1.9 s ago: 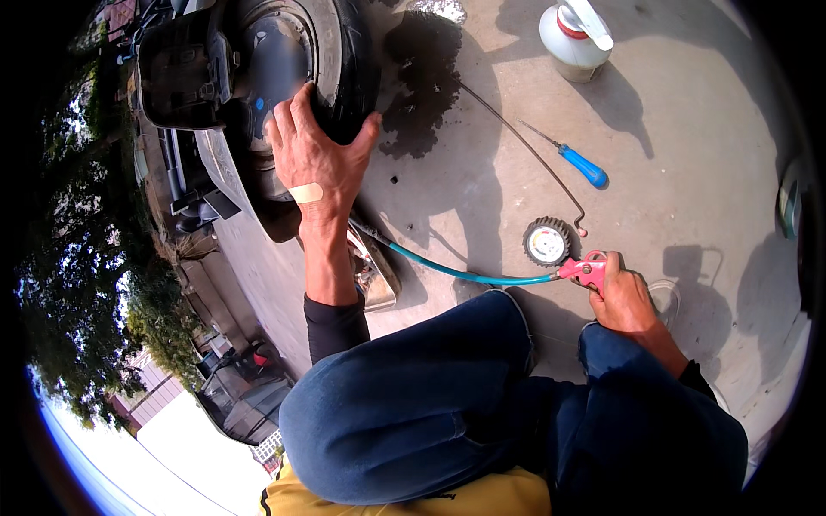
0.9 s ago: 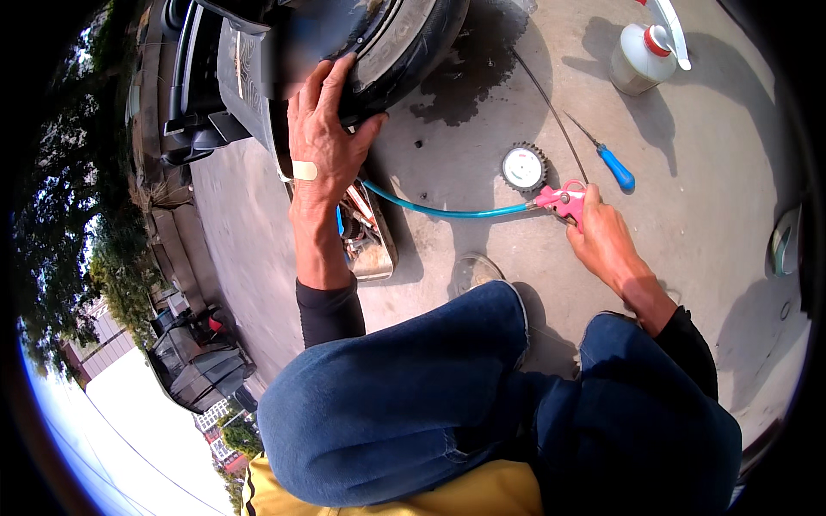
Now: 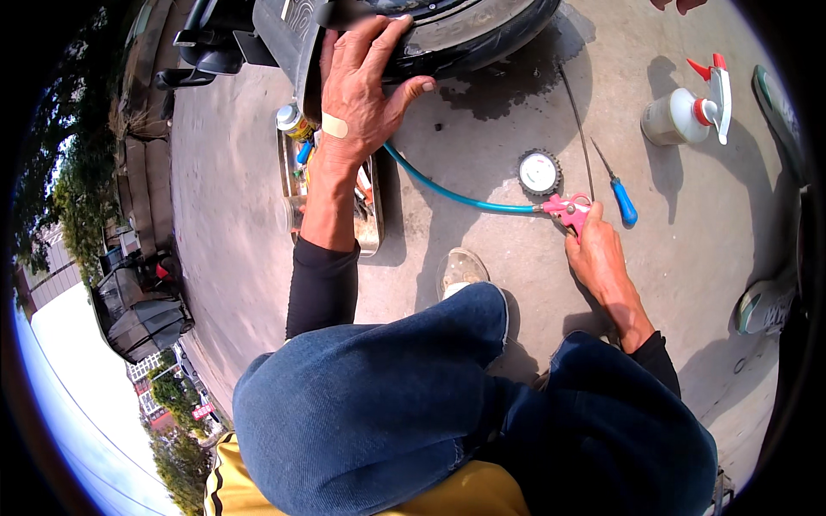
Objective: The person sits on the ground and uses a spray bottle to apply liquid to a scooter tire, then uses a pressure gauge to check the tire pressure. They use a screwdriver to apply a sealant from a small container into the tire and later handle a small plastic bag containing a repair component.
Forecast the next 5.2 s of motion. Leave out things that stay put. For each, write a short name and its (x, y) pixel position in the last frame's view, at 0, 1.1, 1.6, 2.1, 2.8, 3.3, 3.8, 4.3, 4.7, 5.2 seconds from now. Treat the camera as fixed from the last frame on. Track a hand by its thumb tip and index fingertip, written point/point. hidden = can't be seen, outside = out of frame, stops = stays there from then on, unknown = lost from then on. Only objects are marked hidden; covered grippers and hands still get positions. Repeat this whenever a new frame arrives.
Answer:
pink tire inflator with gauge and hose: (558, 206) (558, 209) (559, 212) (556, 217) (565, 241) stops
white spray bottle with red nozzle: (678, 117) (678, 117) (678, 117) (678, 117) (675, 102) (593, 243) (472, 171) (445, 164) stops
scooter wheel with black tire: (445, 23) (453, 24) (462, 21) (458, 22) (435, 13) (427, 26) (438, 41) (427, 39) (435, 43) (431, 48)
left hand: (435, 86)/(411, 20) (422, 83)/(411, 20) (424, 83)/(413, 16) (414, 85)/(420, 17) (416, 96)/(416, 21) (417, 99)/(405, 23) (435, 96)/(421, 22) (435, 83)/(416, 19) (436, 74)/(406, 16) (435, 71)/(405, 17)
right hand: (574, 236)/(590, 215) (572, 241)/(590, 219) (573, 243)/(591, 224) (561, 254)/(593, 211) (681, 104)/(705, 84) (580, 276)/(569, 203) (434, 173)/(463, 155) (418, 168)/(445, 141) (419, 164)/(450, 144) (415, 169)/(451, 145)

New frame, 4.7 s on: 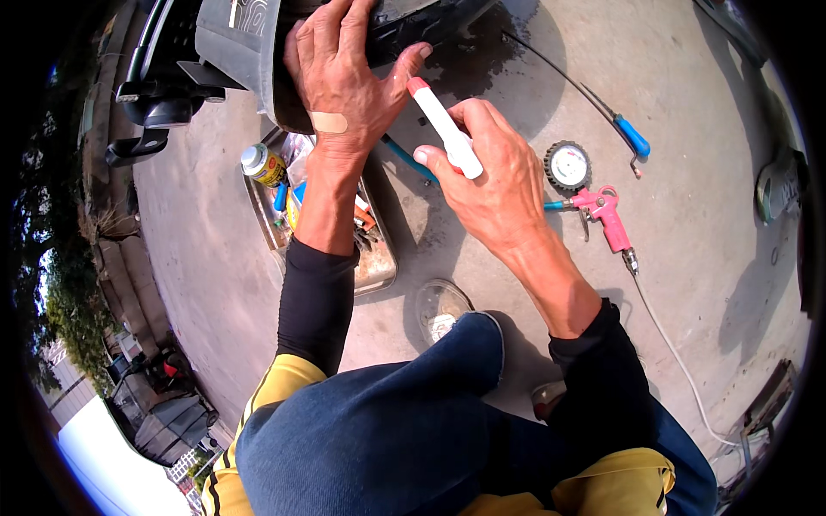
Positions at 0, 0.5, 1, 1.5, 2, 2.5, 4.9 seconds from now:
white spray bottle with red nozzle: (454, 142) (455, 145) (456, 148) (457, 148) (455, 156) (459, 160) (698, 110)
scooter wheel with black tire: (407, 15) (405, 21) (406, 23) (402, 25) (400, 27) (401, 27) outside
right hand: (424, 152)/(451, 121) (421, 159)/(452, 122) (420, 164)/(448, 123) (419, 163)/(450, 121) (415, 169)/(450, 128) (422, 174)/(453, 133) (657, 126)/(694, 126)

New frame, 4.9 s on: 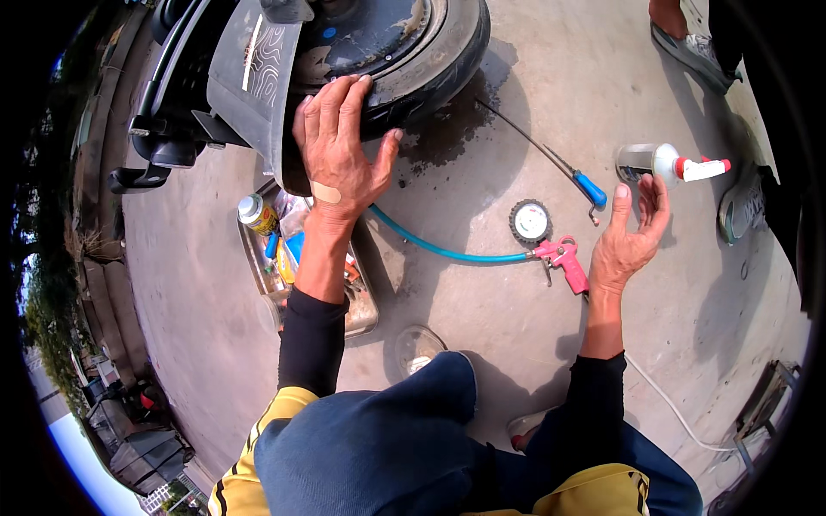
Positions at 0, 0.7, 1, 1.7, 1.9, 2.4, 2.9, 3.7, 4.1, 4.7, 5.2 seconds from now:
pink tire inflator with gauge and hose: (550, 252) (549, 249) (574, 271) (558, 304) (533, 303) (620, 282) (657, 299) (650, 295) (656, 298) (663, 301) (651, 299)
scooter wheel with black tire: (381, 45) (362, 60) (350, 62) (388, 43) (389, 41) (386, 43) (377, 47) (378, 49) (374, 49) (375, 45) (383, 43)
left hand: (392, 131)/(368, 79) (465, 130)/(460, 70) (415, 179)/(399, 144) (364, 134)/(378, 117) (346, 129)/(360, 112) (339, 139)/(354, 115) (326, 128)/(336, 114) (320, 129)/(331, 114) (321, 130)/(331, 116) (324, 129)/(335, 113) (330, 126)/(343, 104)
right hand: (609, 180)/(646, 173) (385, 264)/(376, 251) (428, 244)/(437, 263) (496, 190)/(505, 172) (442, 148)/(453, 140) (434, 123)/(438, 120) (418, 128)/(429, 139) (419, 129)/(429, 131) (419, 125)/(429, 128) (418, 130)/(427, 134) (425, 128)/(428, 128)

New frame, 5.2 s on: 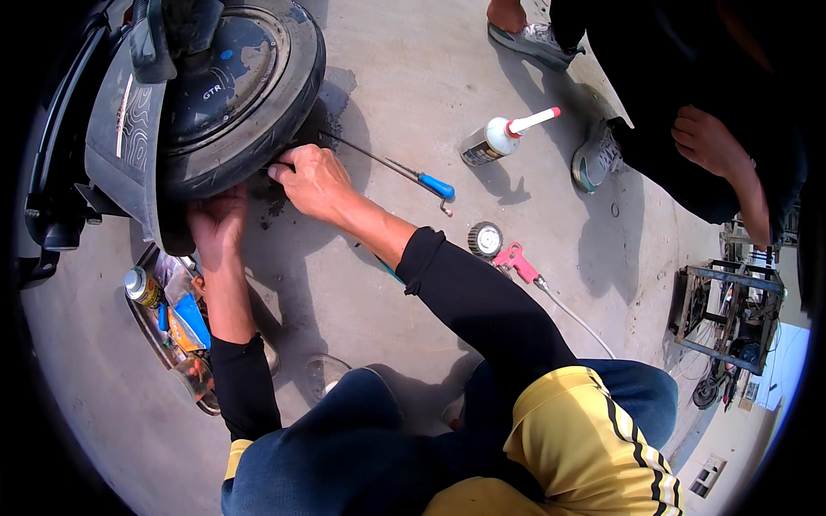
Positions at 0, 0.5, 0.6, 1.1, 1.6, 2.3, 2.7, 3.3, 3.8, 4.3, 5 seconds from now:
pink tire inflator with gauge and hose: (506, 255) (372, 297) (372, 297) (372, 297) (372, 297) (372, 297) (372, 297) (369, 237) (364, 223) (391, 234) (403, 223)
scooter wheel with black tire: (232, 90) (234, 87) (238, 86) (238, 85) (238, 84) (240, 85) (245, 91) (250, 95) (267, 97) (281, 93) (270, 99)
left hand: (190, 182)/(200, 158) (197, 179)/(206, 156) (201, 178)/(210, 155) (210, 180)/(215, 161) (222, 175)/(226, 158) (265, 122)/(277, 107) (271, 119)/(281, 102) (294, 130)/(285, 114) (323, 132)/(311, 116) (337, 125)/(316, 110) (308, 129)/(307, 106)
right hand: (275, 168)/(277, 167) (270, 132)/(283, 140) (276, 127)/(286, 135) (298, 93)/(305, 102) (312, 73)/(312, 84) (316, 50)/(329, 56) (323, 53)/(332, 52) (342, 91)/(340, 83) (327, 114)/(336, 65) (338, 109)/(342, 64) (333, 107)/(336, 62)

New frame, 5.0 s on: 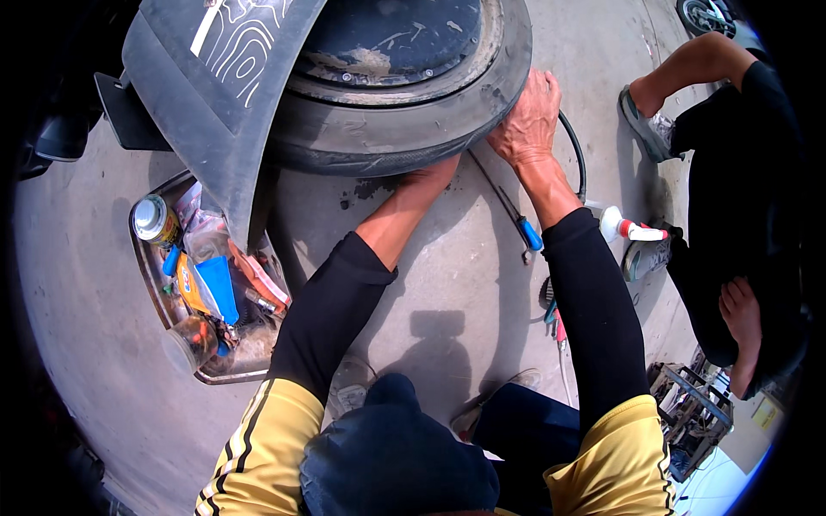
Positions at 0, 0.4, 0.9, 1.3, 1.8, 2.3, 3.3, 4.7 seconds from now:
pink tire inflator with gauge and hose: (556, 317) (559, 314) (556, 310) (561, 306) (566, 310) (555, 309) (568, 312) (510, 313)
scooter wheel with black tire: (400, 54) (402, 61) (388, 65) (386, 64) (391, 57) (396, 56) (413, 65) (431, 19)
left hand: (425, 107)/(439, 84) (432, 104)/(454, 84) (425, 99)/(448, 78) (429, 105)/(449, 85) (431, 101)/(455, 80) (430, 107)/(453, 85) (464, 204)/(489, 156) (445, 120)/(447, 60)
right hand: (471, 104)/(502, 62) (477, 98)/(504, 65) (490, 88)/(496, 74) (484, 87)/(498, 65) (490, 96)/(503, 70) (490, 93)/(496, 74) (576, 316)/(591, 279) (498, 331)/(503, 333)

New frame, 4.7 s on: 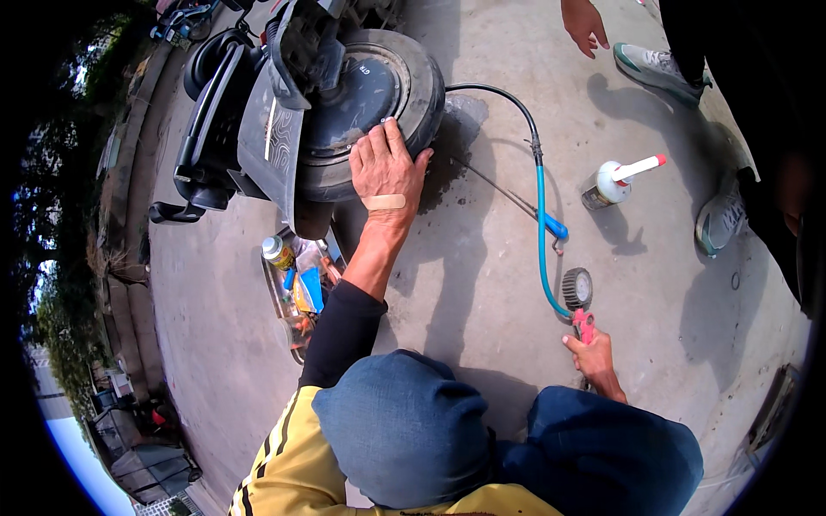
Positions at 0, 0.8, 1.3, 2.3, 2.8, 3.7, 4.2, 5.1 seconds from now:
pink tire inflator with gauge and hose: (581, 319) (585, 319) (588, 308) (597, 297) (598, 298) (597, 298) stops
scooter wheel with black tire: (368, 103) (371, 102) (367, 106) (351, 152) (350, 155) (355, 142) (360, 130) (366, 124)
left hand: (427, 153)/(393, 119) (431, 152)/(396, 117) (432, 151)/(397, 115) (444, 139)/(402, 106) stops
right hand: (566, 338)/(574, 340) (568, 338)/(574, 338) (572, 327)/(579, 331) (580, 318)/(592, 325) (580, 318)/(592, 326) (579, 318)/(590, 324) (579, 319)/(588, 325) (573, 319)/(581, 324)

